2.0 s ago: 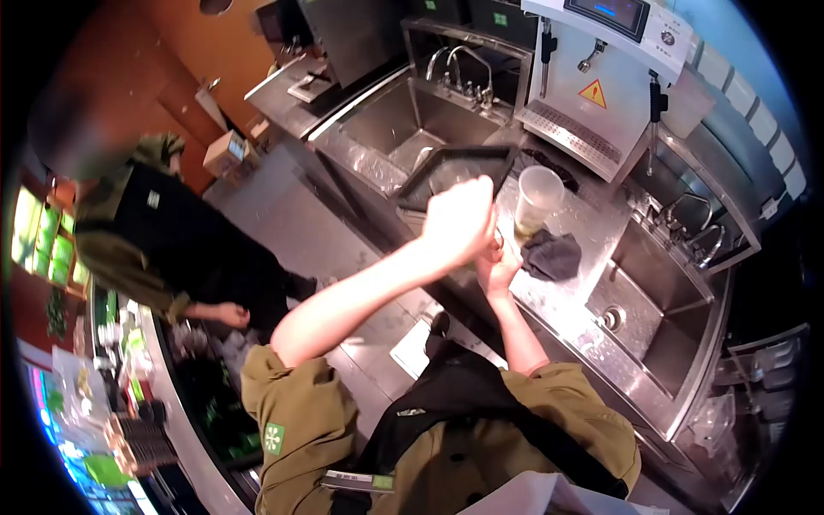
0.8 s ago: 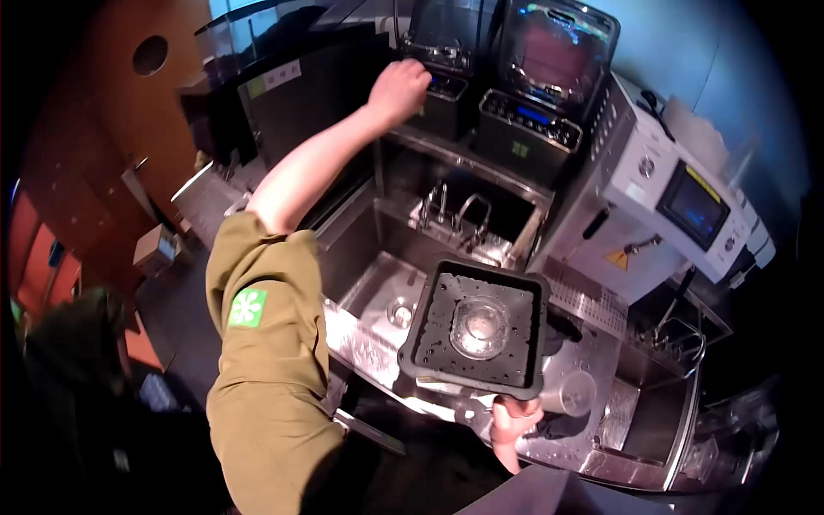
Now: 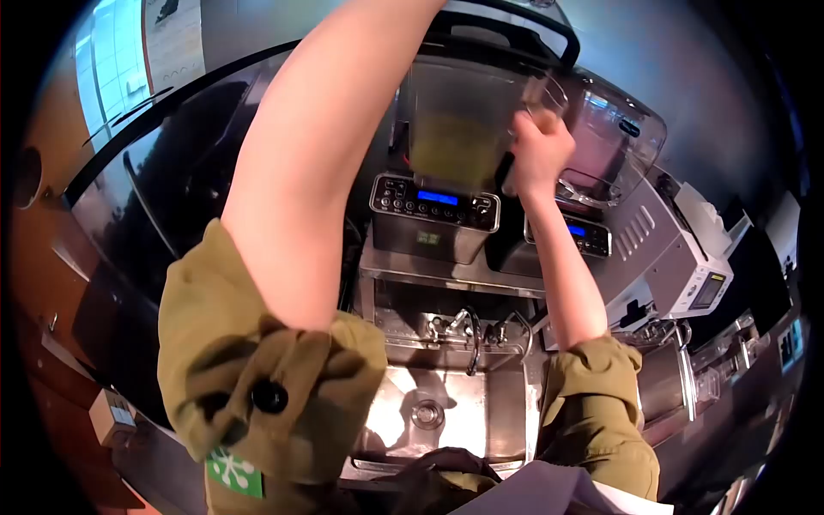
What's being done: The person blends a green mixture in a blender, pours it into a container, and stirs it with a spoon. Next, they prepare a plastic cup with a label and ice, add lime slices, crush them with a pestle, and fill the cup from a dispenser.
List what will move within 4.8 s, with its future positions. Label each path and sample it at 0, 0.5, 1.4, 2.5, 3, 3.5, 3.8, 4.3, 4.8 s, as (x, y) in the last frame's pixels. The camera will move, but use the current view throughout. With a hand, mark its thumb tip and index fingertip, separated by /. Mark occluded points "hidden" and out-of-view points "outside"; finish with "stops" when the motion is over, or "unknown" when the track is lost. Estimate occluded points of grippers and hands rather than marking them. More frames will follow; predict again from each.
clear blender jar: (508, 252) (444, 121) (454, 109) (454, 109) (454, 109) (448, 125) (457, 380) outside (671, 504)
black blender lid: (517, 190) (446, 70) hidden hidden hidden (485, 61) (531, 353) outside (637, 448)
clear blender sound cover: (470, 93) (458, 77) (460, 108) (458, 112) (479, 97) (501, 83) (514, 74) hidden hidden

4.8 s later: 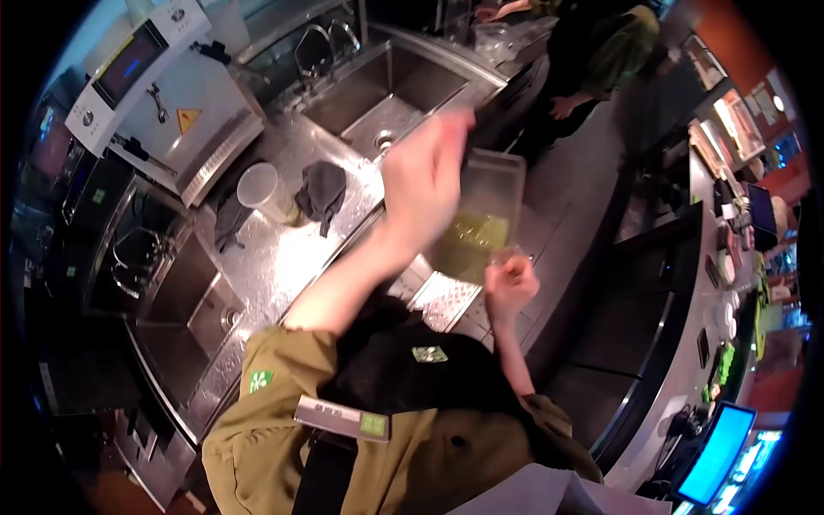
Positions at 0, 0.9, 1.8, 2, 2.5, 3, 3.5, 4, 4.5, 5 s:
clear blender jar: (476, 216) (424, 51) (398, 61) (411, 47) (533, 3) (529, 11) (513, 5) outside (502, 2) (527, 7)
black blender lid: (220, 226) (295, 138) stops
left hand: (456, 127)/(463, 119) (317, 151)/(315, 154) (269, 197)/(236, 231) (321, 154)/(291, 175) (486, 69)/(477, 50) (496, 44)/(494, 39) (498, 33)/(494, 30) (496, 33)/(494, 30) (500, 38)/(498, 35) (504, 36)/(485, 27)
right hand: (491, 266)/(503, 269) (469, 58)/(474, 53) (437, 54)/(435, 49) (455, 45)/(454, 41) (573, 17)/(576, 17) (545, 8)/(542, 4) (515, 4)/(511, 2) (517, 3)/(511, 0) (519, 6)/(516, 4) (552, 2)/(553, 1)

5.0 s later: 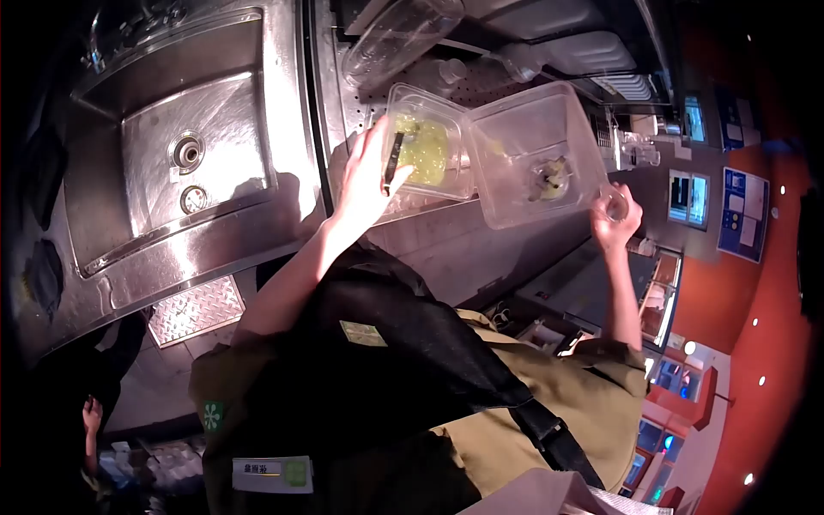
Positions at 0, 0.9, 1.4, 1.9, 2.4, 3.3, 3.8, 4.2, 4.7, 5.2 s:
clear blender jar: (537, 157) (555, 310) (569, 305) (588, 193) (516, 148) (517, 124) (518, 117) (530, 127) (526, 221) (120, 163)
clear square food container: (429, 144) (412, 141) stops
left hand: (407, 166)/(387, 119) (623, 245)/(605, 246) (603, 255)/(596, 240) (540, 223)/(549, 206) (472, 197)/(488, 182) (458, 170)/(493, 163) (480, 199)/(485, 179) (484, 178)/(501, 172) (456, 336)/(455, 272) (121, 219)/(124, 213)
right hand: (592, 196)/(600, 192) (528, 326)/(532, 322) (541, 327)/(547, 325) (565, 249)/(577, 249) (498, 223)/(503, 220) (503, 202)/(508, 201) (517, 206)/(520, 203) (515, 204)/(520, 206) (533, 291)/(548, 276) (531, 213)/(536, 197)

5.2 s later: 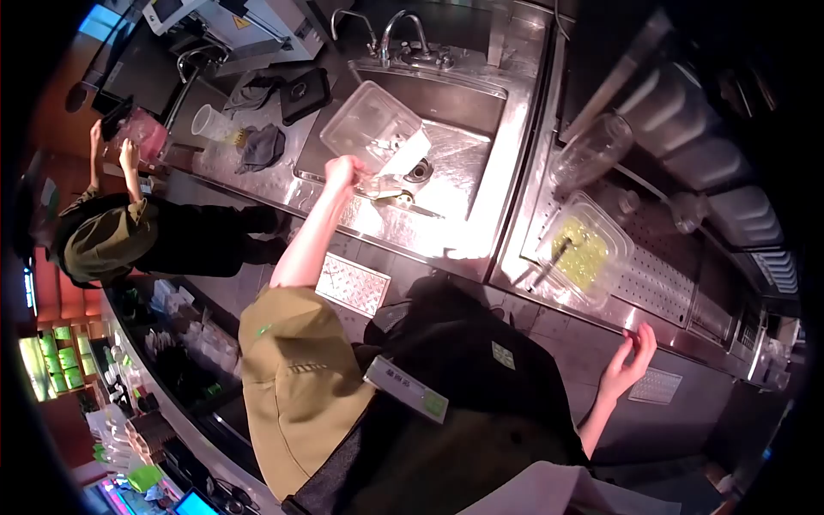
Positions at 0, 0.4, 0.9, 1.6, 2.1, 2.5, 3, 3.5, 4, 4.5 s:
clear blender jar: (376, 133) (391, 124) (402, 124) stops
small white label: hidden hidden (392, 175) (390, 165) (389, 157) (339, 111) (331, 109) (294, 157) (272, 200) hidden
left hand: (355, 163)/(360, 162) (385, 139)/(386, 139) (384, 168)/(387, 172) (401, 183)/(398, 184) (383, 153)/(382, 154) (336, 120)/(340, 119) (325, 117)/(327, 115) (294, 160)/(291, 161) (277, 198)/(268, 200) (277, 173)/(259, 176)
right hand: (633, 339)/(642, 325) (605, 345)/(616, 331) (586, 365)/(595, 360) (595, 378)/(606, 373) (488, 130)/(485, 117) (439, 62)/(448, 48) (459, 107)/(462, 102) (409, 163)/(414, 163) (414, 173)/(412, 175) (344, 167)/(346, 151)

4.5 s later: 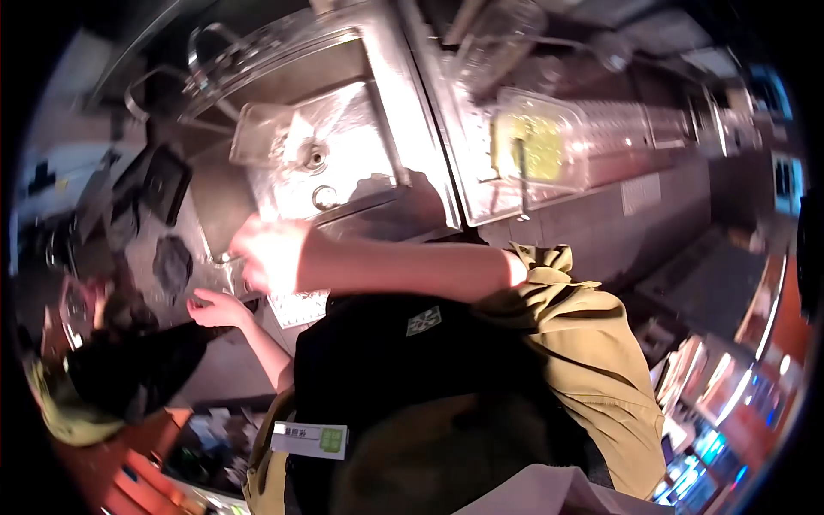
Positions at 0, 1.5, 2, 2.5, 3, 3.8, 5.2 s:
clear square food container: (538, 142) (686, 239) (728, 260) (743, 248) (749, 231) (758, 200) (765, 130)
metal ladle spoon: (521, 174) (694, 268) (739, 278) (751, 264) (760, 245) (766, 209) (774, 142)
left hand: (200, 285)/(189, 300) (687, 259)/(688, 229) (729, 259)/(731, 244) (744, 250)/(743, 237) (751, 234)/(748, 222) (759, 199)/(756, 193) (768, 136)/(765, 128)
right hand: (265, 276)/(251, 258) (695, 296)/(703, 288) (738, 285)/(742, 280) (751, 273)/(752, 269) (759, 253)/(761, 249) (767, 217)/(766, 214) (774, 145)/(772, 141)

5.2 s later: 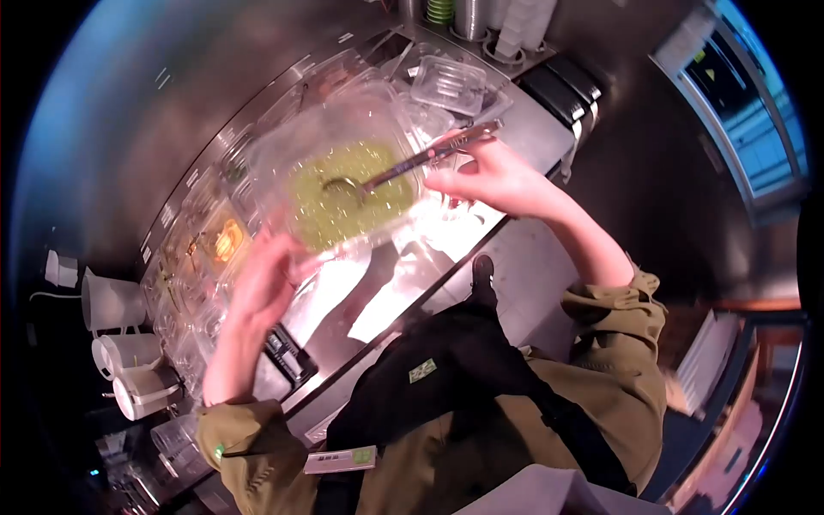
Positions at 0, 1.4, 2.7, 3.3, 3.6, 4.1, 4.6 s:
clear square food container: (341, 178) (381, 36) (382, 52) stops
metal ladle spoon: (409, 164) (396, 26) (380, 27) (389, 36) stops
clear measuring pitcher: hidden (360, 111) (278, 63) stops
clear container lid: (448, 84) (448, 84) (448, 84) (444, 89) (451, 20) (381, 52) (422, 26)
left hand: (297, 249)/(294, 208) (363, 103)/(327, 112) (347, 57)/(345, 59) (372, 60)/(373, 60) (363, 68)/(362, 65) (323, 85)/(325, 83) (388, 62)/(387, 63)
right hand: (431, 183)/(430, 161) (403, 19)/(404, 24) (399, 31)/(406, 31) (452, 73)/(457, 63) (462, 10)/(461, 7) (370, 35)/(372, 37) (542, 98)/(540, 94)

